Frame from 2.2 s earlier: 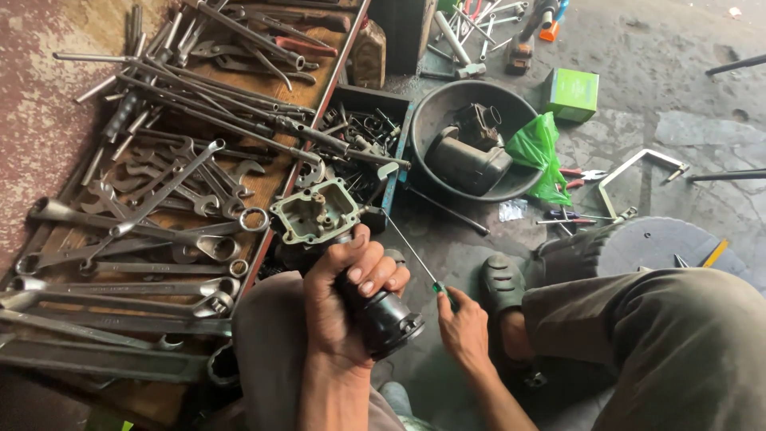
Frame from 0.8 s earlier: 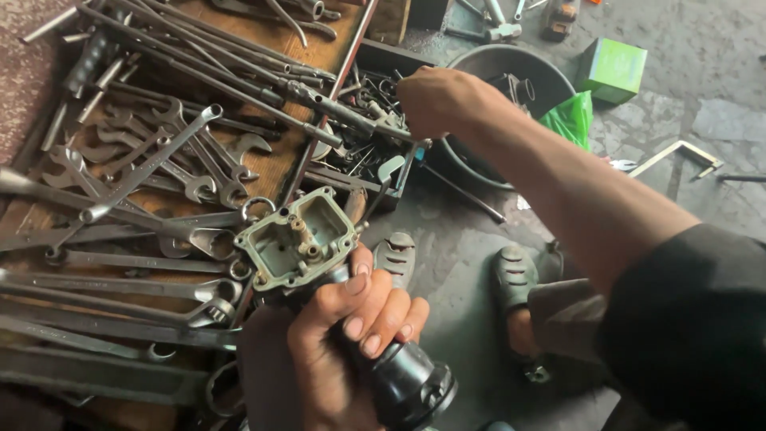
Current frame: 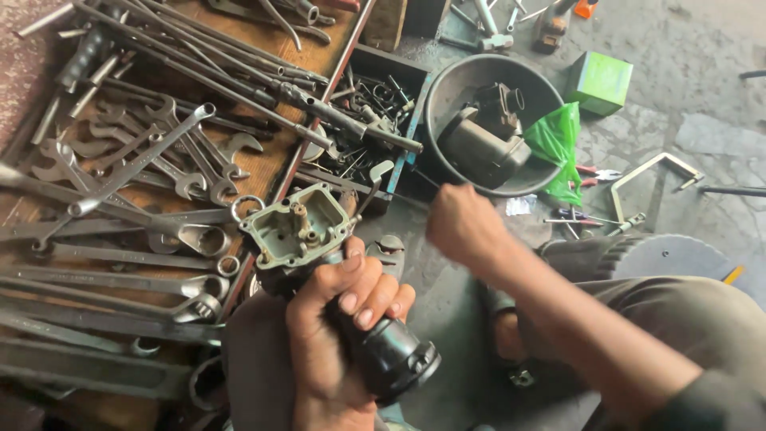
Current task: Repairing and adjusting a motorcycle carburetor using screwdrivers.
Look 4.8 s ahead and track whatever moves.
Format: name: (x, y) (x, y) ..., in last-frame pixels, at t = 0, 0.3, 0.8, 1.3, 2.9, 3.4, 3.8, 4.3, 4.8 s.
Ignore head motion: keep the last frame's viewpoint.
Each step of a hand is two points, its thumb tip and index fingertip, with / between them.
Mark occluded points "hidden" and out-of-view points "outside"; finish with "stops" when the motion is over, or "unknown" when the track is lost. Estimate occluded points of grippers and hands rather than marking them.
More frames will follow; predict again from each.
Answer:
carburetor with black intake tube: (326, 269) (340, 290) (384, 286) (579, 371) (483, 367) (444, 350) (426, 344) (409, 337) (417, 338)
green-handled screwdriver: hidden (429, 275) (517, 299) (697, 289) outside (465, 404) (444, 408) (439, 406) (446, 399)
left hand: (346, 261)/(349, 261) (363, 276)/(365, 273) (431, 282)/(417, 279) (638, 423)/(630, 339) outside (489, 380)/(476, 372) (475, 367)/(456, 361) (454, 349)/(436, 343) (472, 345)/(446, 344)
right hand: (438, 220)/(447, 225) (432, 309)/(440, 297) (513, 308)/(514, 296) outside/(722, 245) outside outside/(495, 414) outside outside outside/(446, 429)

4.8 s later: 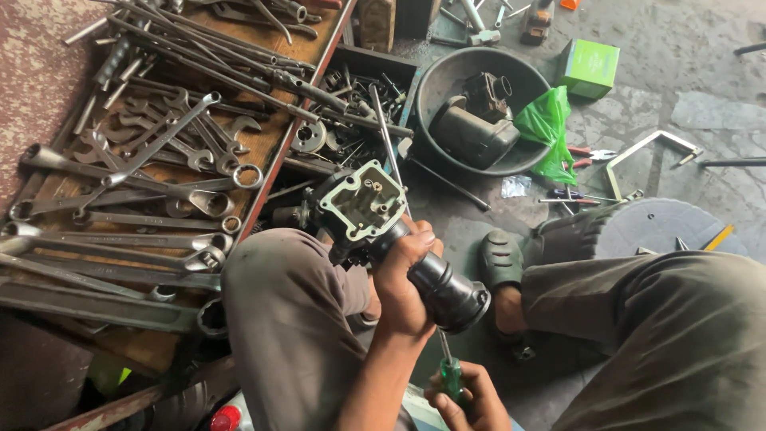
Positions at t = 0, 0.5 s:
carburetor with black intake tube: (385, 237) (402, 238)
green-handled screwdriver: (444, 344) (462, 344)
left hand: (427, 239)/(409, 243) (444, 243)/(428, 244)
right hand: (438, 397)/(446, 370) (464, 379)/(478, 365)

